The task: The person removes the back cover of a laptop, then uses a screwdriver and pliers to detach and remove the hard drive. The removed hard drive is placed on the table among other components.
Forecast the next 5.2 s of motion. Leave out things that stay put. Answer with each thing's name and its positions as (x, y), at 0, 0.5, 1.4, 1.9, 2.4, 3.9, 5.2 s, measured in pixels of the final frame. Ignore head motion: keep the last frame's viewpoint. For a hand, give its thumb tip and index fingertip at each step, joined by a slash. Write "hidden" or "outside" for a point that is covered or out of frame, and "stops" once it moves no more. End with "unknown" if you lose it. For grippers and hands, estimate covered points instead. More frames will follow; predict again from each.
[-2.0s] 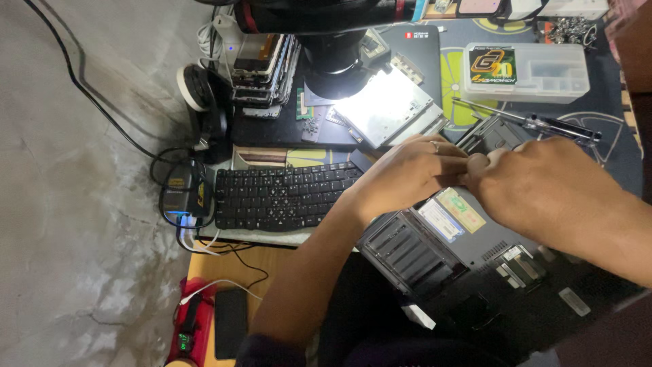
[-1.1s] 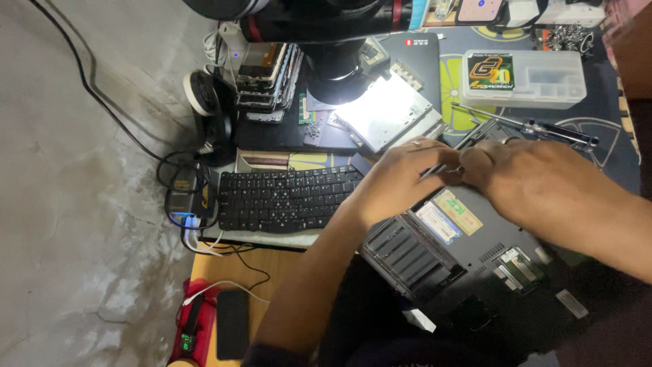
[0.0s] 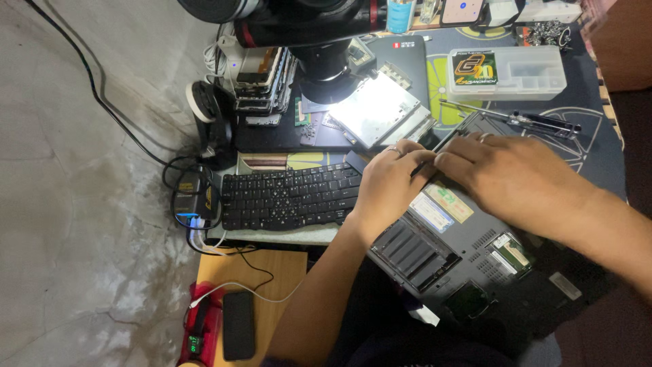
gray laptop: (497, 226) (501, 229) (498, 216) (498, 216) (498, 216) (480, 214) (491, 213)
small silver screwdriver with red cap: hidden hidden (500, 159) (407, 312) (363, 298) hidden hidden
left hand: (433, 168)/(436, 159) (437, 169)/(442, 161) (409, 160)/(407, 157) (301, 126)/(297, 121) (304, 118)/(301, 114) (401, 180)/(418, 168) (416, 203)/(420, 188)
right hand: (459, 182)/(444, 161) (468, 184)/(458, 159) (502, 173)/(506, 161) (451, 329)/(436, 300) (427, 339)/(404, 323) (428, 199)/(442, 186) (433, 205)/(430, 193)

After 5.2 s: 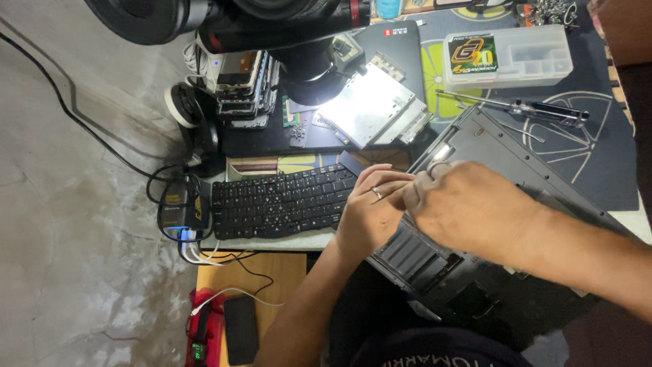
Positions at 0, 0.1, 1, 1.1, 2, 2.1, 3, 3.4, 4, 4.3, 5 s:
gray laptop: (494, 224) (496, 226) (491, 230) (492, 227) (489, 209) (488, 208) (481, 214) (478, 215) (489, 217) stops
small silver screwdriver with red cap: hidden hidden hidden hidden (435, 207) (429, 207) (401, 200) hidden hidden hidden hidden
left hand: (413, 209)/(417, 193) (411, 205)/(419, 190) (409, 201)/(412, 193) (409, 207)/(408, 189) (385, 215)/(387, 195) (385, 215)/(388, 194) (385, 212)/(387, 192) (385, 214)/(381, 186) (398, 213)/(399, 205) (403, 210)/(398, 202) (403, 221)/(387, 189)
right hand: (431, 210)/(427, 197) (433, 209)/(429, 198) (425, 212)/(421, 200) (434, 208)/(423, 193) (453, 223)/(444, 207) (447, 227)/(439, 208) (413, 211)/(423, 197) (435, 215)/(426, 200) (425, 220)/(409, 198) (417, 216)/(431, 209) (421, 217)/(409, 193)

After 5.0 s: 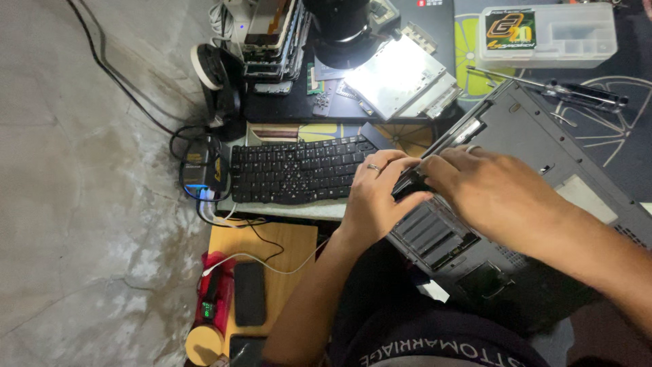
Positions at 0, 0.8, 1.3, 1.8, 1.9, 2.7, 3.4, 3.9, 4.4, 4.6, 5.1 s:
gray laptop: (520, 200) (518, 200) (517, 202) (511, 202) (510, 203) (512, 201) (505, 204) stops
small silver screwdriver with red cap: hidden hidden hidden hidden hidden hidden (496, 176) (517, 182) (619, 185) (641, 189) (586, 223)
left hand: (427, 196)/(414, 161) (417, 186)/(417, 173) (408, 187)/(422, 176) (407, 186)/(422, 177) (405, 186)/(423, 178) (415, 180)/(423, 173) (426, 185)/(433, 165) (362, 133)/(363, 128) (321, 88)/(317, 86) (326, 89)/(321, 86) (472, 206)/(473, 184)
right hand: (446, 192)/(436, 167) (456, 193)/(429, 172) (454, 207)/(421, 183) (446, 206)/(419, 179) (447, 207)/(424, 183) (457, 199)/(437, 178) (490, 187)/(489, 178) (513, 187)/(520, 186) (630, 200)/(647, 204) (647, 204)/outside (578, 230)/(589, 230)

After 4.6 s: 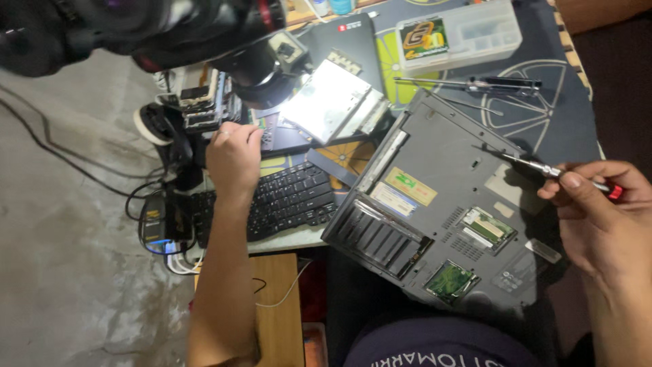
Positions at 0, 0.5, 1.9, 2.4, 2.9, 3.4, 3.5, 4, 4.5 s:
small silver screwdriver with red cap: (550, 171) (504, 215) (487, 101) (503, 111) stops
left hand: (261, 129)/(256, 127) (400, 218)/(396, 197) (374, 216)/(367, 191) (369, 200)/(366, 195) (353, 191)/(367, 195) (347, 208)/(342, 190) stops
right hand: (568, 181)/(579, 189) (512, 218)/(521, 217) (494, 104)/(500, 102) (508, 189)/(519, 165) (472, 214)/(487, 172) (366, 230)/(362, 187) (366, 231)/(364, 192) (368, 224)/(366, 202) (365, 222)/(364, 199)

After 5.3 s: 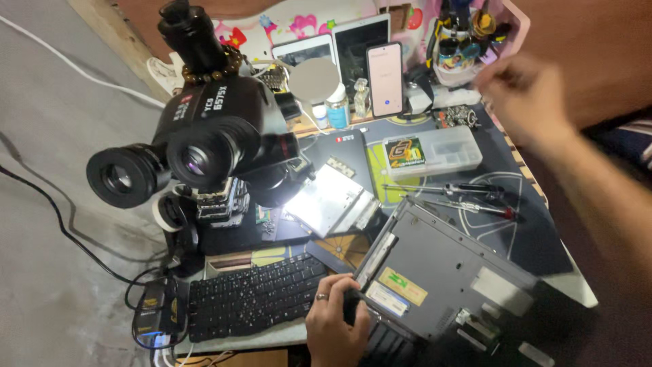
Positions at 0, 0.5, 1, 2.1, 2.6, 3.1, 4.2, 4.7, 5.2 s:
gray laptop: (458, 296) (459, 282) (458, 281) (460, 278) (444, 286) stops
yellow-handled pliers: (497, 37) (497, 37) (483, 17) (492, 8) (398, 259) (389, 272) (395, 322) (393, 344) (404, 351)
yellow rubber band: hidden hidden hidden hidden (405, 247) hidden (419, 119) (394, 131) (394, 131)
left hand: (360, 302)/(352, 284) (356, 298)/(349, 283) (358, 299)/(349, 287) (356, 286)/(335, 261) (383, 269)/(383, 243) (383, 282)/(383, 252) (390, 333)/(384, 314) (387, 355)/(382, 337) (394, 365)/(388, 347)
right hand: (482, 83)/(480, 79) outside (477, 4)/outside outside (411, 242)/(401, 239) (402, 276)/(399, 247) (420, 117)/(421, 109) (410, 366)/(407, 332) outside/(400, 339)

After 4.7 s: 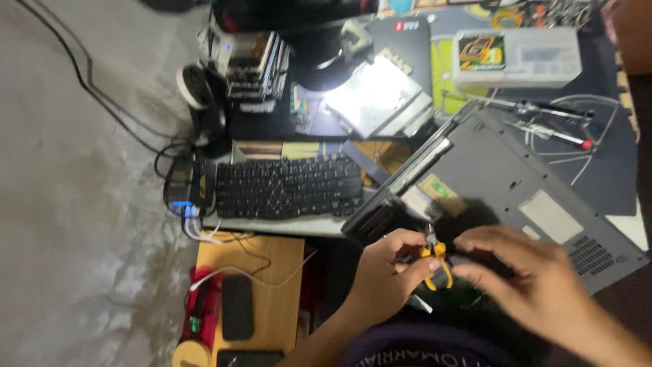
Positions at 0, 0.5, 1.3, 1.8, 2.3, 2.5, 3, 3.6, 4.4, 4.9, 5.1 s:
yellow-handled pliers: (435, 257) (438, 268) (414, 223) (416, 224) (421, 230) (417, 235) (433, 237) (425, 209) stops
left hand: (436, 264)/(432, 248) (439, 275)/(433, 258) (413, 248)/(405, 227) (417, 247)/(414, 227) (417, 251)/(414, 232) (415, 252)/(412, 235) (408, 242)/(401, 219) (390, 209)/(381, 187) (388, 200)/(387, 184) (388, 206)/(392, 189) (390, 208)/(393, 193)
right hand: (462, 278)/(466, 248) (449, 284)/(446, 254) (428, 225)/(430, 213) (425, 235)/(424, 213) (437, 241)/(429, 213) (437, 258)/(434, 230) (429, 259)/(442, 250) (426, 232)/(439, 216) (424, 226)/(441, 221) (425, 222)/(440, 212) (430, 223)/(444, 213)

